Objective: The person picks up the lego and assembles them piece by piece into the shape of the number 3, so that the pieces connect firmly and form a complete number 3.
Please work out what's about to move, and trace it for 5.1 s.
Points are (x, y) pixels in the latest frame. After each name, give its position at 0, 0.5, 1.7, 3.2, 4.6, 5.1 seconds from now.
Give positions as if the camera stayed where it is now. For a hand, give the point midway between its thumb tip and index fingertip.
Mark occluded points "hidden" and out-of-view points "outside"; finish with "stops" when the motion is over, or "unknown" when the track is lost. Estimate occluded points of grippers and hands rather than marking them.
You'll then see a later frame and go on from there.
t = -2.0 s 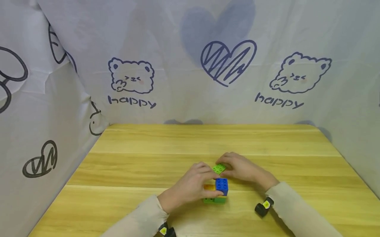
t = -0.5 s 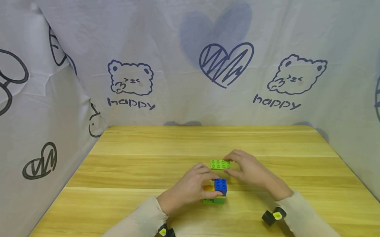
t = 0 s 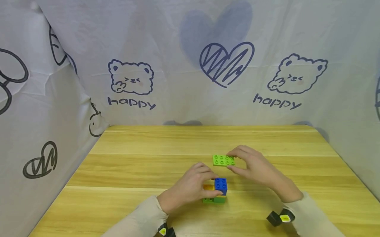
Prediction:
light green flat lego plate: (224, 161) (221, 166) (218, 179) (215, 182) stops
right hand: (224, 160) (222, 165) (219, 177) (217, 180) stops

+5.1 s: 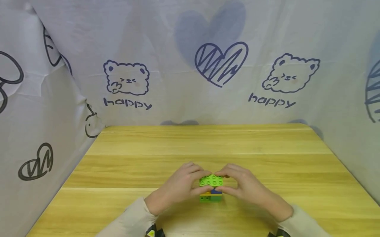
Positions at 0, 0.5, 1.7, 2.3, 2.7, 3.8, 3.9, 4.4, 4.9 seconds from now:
light green flat lego plate: (211, 181) (211, 181) (211, 181) (211, 181) (211, 181) (210, 173) (211, 172) (211, 168) (211, 169)
left hand: (210, 178) (203, 179) (201, 186) (202, 189) (202, 188) (204, 187) (204, 186) (204, 182) (203, 183)
right hand: (213, 180) (213, 178) (216, 186) (215, 185) (215, 185) (216, 176) (216, 176) (216, 172) (215, 173)

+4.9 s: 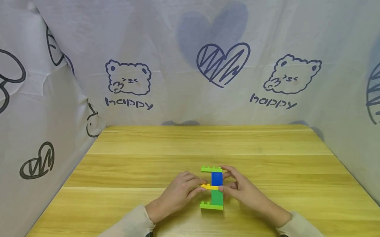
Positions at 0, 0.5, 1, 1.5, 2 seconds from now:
light green flat lego plate: (212, 169) (211, 174) (210, 175) stops

